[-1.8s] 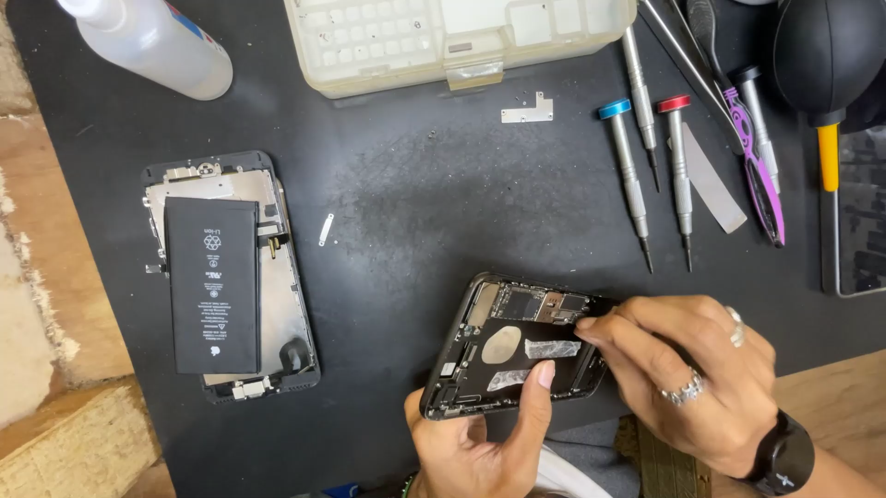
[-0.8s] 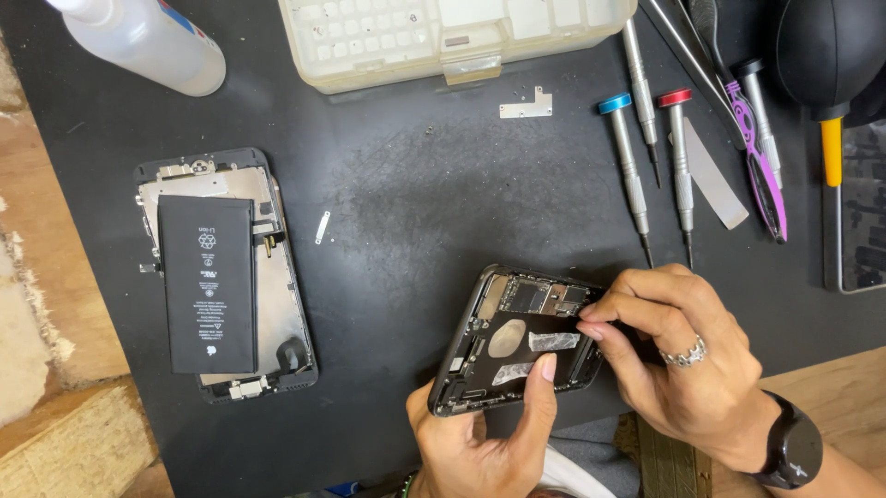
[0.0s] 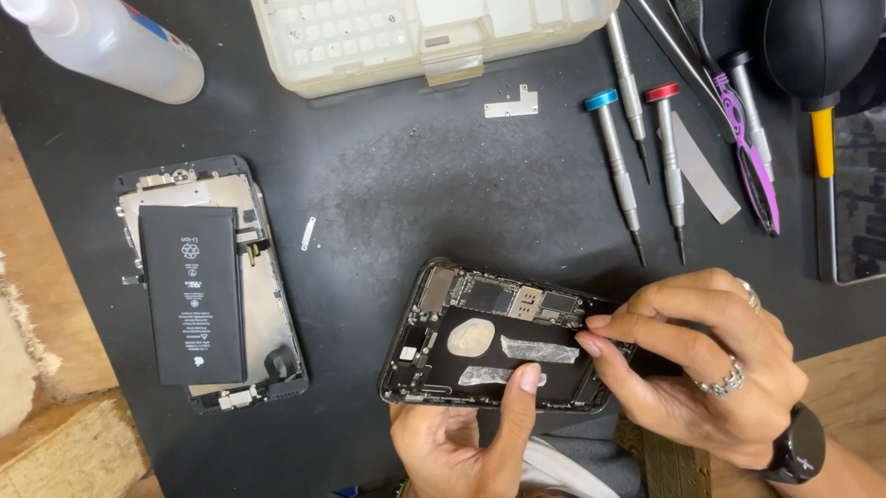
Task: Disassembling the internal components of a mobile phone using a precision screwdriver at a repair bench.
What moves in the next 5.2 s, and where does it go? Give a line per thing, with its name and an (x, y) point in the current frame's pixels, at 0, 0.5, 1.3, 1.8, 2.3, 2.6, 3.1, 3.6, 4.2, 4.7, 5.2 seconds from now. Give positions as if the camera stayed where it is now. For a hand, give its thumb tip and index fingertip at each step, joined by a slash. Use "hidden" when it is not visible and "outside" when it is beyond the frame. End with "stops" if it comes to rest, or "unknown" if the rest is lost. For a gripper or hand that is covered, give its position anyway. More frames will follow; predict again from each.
open black phone housing with logic board: (501, 336) (504, 344) (506, 346) (506, 344) (508, 345) (510, 351) (513, 351) (512, 347) (541, 324) (647, 332) (588, 303)
left hand: (536, 370)/(504, 339) (538, 372)/(495, 335) (538, 377)/(492, 346) (537, 376)/(489, 353) (539, 376)/(491, 353) (544, 379)/(489, 361) (545, 378)/(485, 366) (542, 377)/(496, 354) (579, 419)/(568, 392) (654, 359)/(627, 374) (588, 308)/(600, 285)
right hand: (581, 323)/(611, 320) (580, 323)/(601, 320) (578, 313)/(585, 320) (577, 321)/(584, 312) (578, 324)/(585, 310) (580, 320)/(585, 306) (582, 320)/(588, 306) (584, 325)/(590, 310) (630, 306)/(623, 278) (719, 282)/(691, 257) (646, 285)/(669, 229)

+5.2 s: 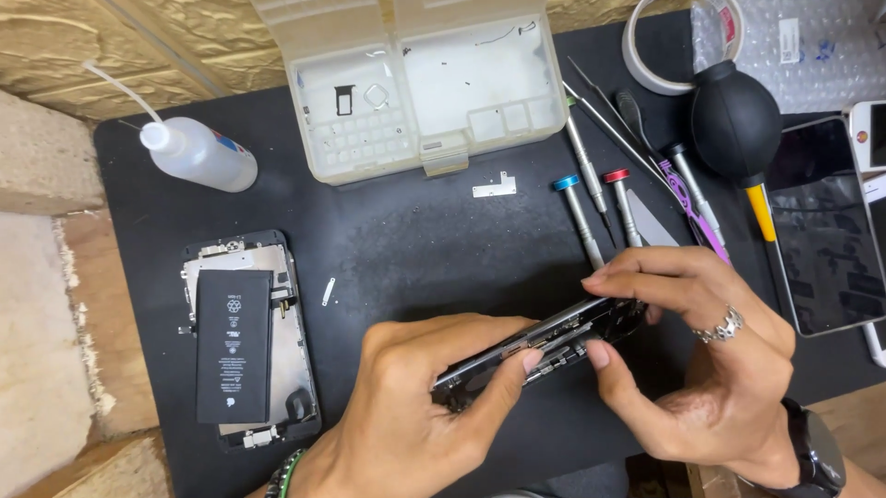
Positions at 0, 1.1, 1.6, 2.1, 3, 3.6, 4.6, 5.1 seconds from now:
right hand: (588, 331)/(601, 286) (578, 330)/(603, 292) (576, 325)/(600, 288) (572, 320)/(600, 285) (571, 325)/(595, 286) (582, 347)/(599, 283) (573, 322)/(595, 286) (570, 323)/(594, 287)

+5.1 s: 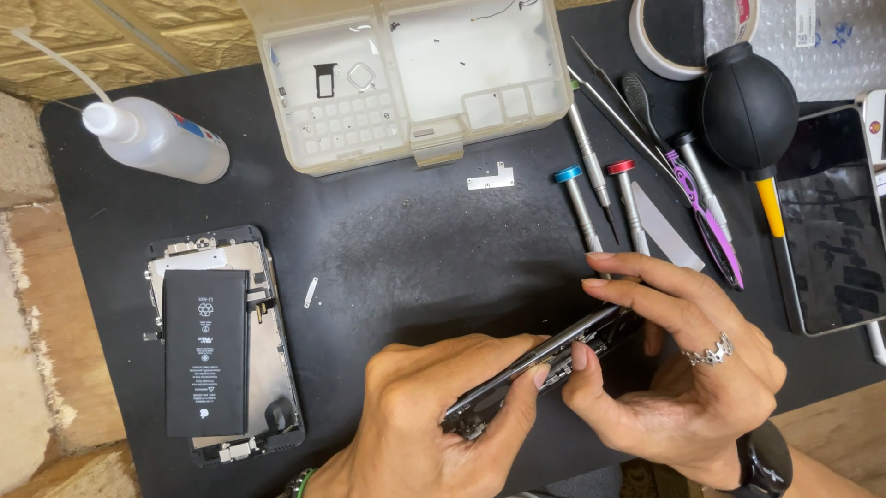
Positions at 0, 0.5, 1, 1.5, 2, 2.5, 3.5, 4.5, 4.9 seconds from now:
open black phone housing with logic board: (543, 365) (541, 365) (542, 366) (541, 367) (541, 365) (537, 347) (541, 359) stops
left hand: (539, 362)/(550, 345) (535, 359)/(553, 350) (535, 362)/(552, 351) (537, 366)/(553, 349) (536, 363)/(554, 348) (521, 350)/(528, 367) (532, 358)/(550, 359) (529, 364)/(536, 379) (522, 377)/(546, 381)
right hand: (573, 328)/(599, 289) (574, 332)/(600, 286) (574, 328)/(600, 293) (575, 328)/(600, 293) (574, 332)/(598, 289) (567, 330)/(609, 321) (580, 339)/(599, 347) (573, 336)/(583, 345) (565, 339)/(583, 347)

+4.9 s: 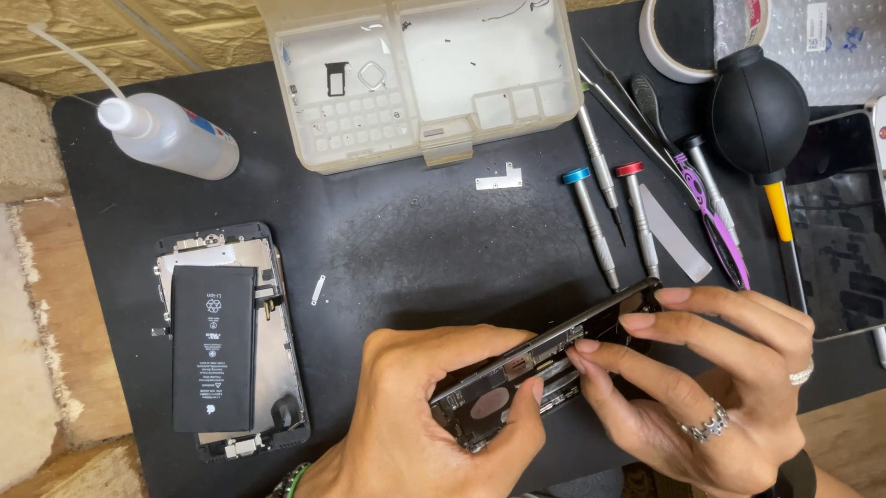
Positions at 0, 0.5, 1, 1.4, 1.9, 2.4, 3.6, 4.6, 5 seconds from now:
open black phone housing with logic board: (547, 360) (547, 367) (543, 372) (539, 379) (536, 379) (538, 388) (530, 386) (534, 380) (533, 379)
left hand: (533, 378)/(557, 382) (523, 389)/(533, 402) (535, 390)/(539, 395) (546, 391)/(553, 395) (534, 361)/(520, 419) (523, 365)/(539, 364) (501, 334)/(449, 408) (529, 372)/(545, 380) (521, 388)/(514, 346)
right hand: (574, 341)/(592, 349) (577, 338)/(584, 356) (585, 344)/(590, 335) (593, 359)/(597, 348) (564, 347)/(573, 351) (570, 348)/(586, 359) (566, 354)/(579, 347) (572, 346)/(581, 334) (575, 354)/(584, 342)

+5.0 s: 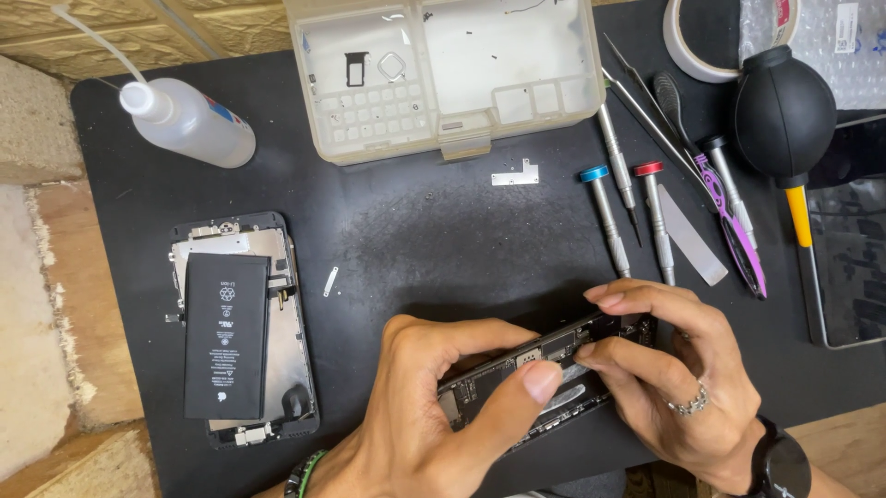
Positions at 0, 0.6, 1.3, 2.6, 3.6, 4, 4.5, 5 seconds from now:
left hand: (538, 389)/(528, 345) (546, 352)/(546, 393) (546, 350)/(542, 396) (547, 350)/(544, 397) (545, 351)/(550, 376) (543, 350)/(528, 397) (541, 347)/(526, 394) (544, 347)/(533, 392)

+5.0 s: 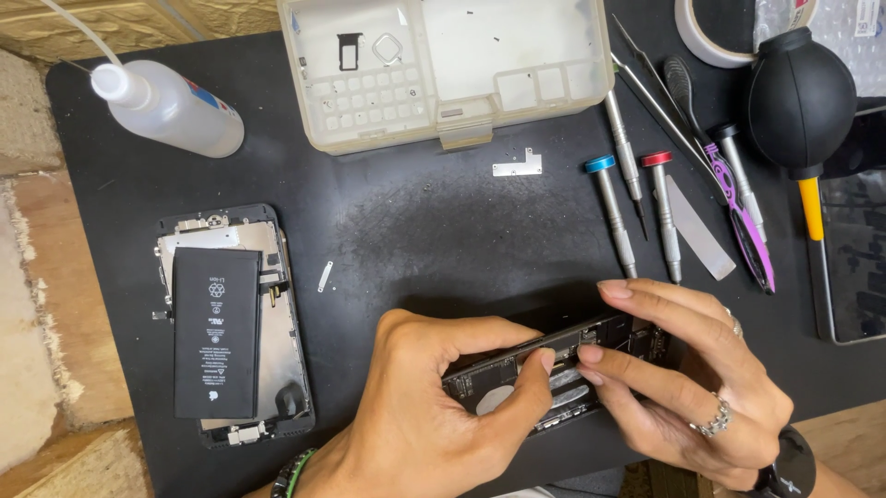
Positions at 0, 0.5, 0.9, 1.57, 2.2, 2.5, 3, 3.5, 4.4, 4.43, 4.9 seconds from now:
open black phone housing with logic board: (554, 373) (543, 365) (533, 370) (520, 344) (513, 364) (502, 359) stops
left hand: (550, 348)/(538, 394) (544, 352)/(554, 386) (551, 346)/(544, 331) (485, 299)/(477, 255) (437, 307)/(470, 267) (437, 296)/(470, 255) (457, 288)/(465, 250) (141, 207)/(168, 280) outside/(58, 348) outside/(57, 347) outside/(6, 325)
right hand: (583, 356)/(595, 349) (568, 373)/(613, 336) (601, 392)/(597, 326) (591, 446)/(604, 361) (559, 464)/(579, 384) (543, 459)/(569, 390) (552, 469)/(570, 385) (678, 263)/(715, 165) (770, 195)/(809, 146) (775, 193)/(810, 146) (695, 153)/(717, 110)

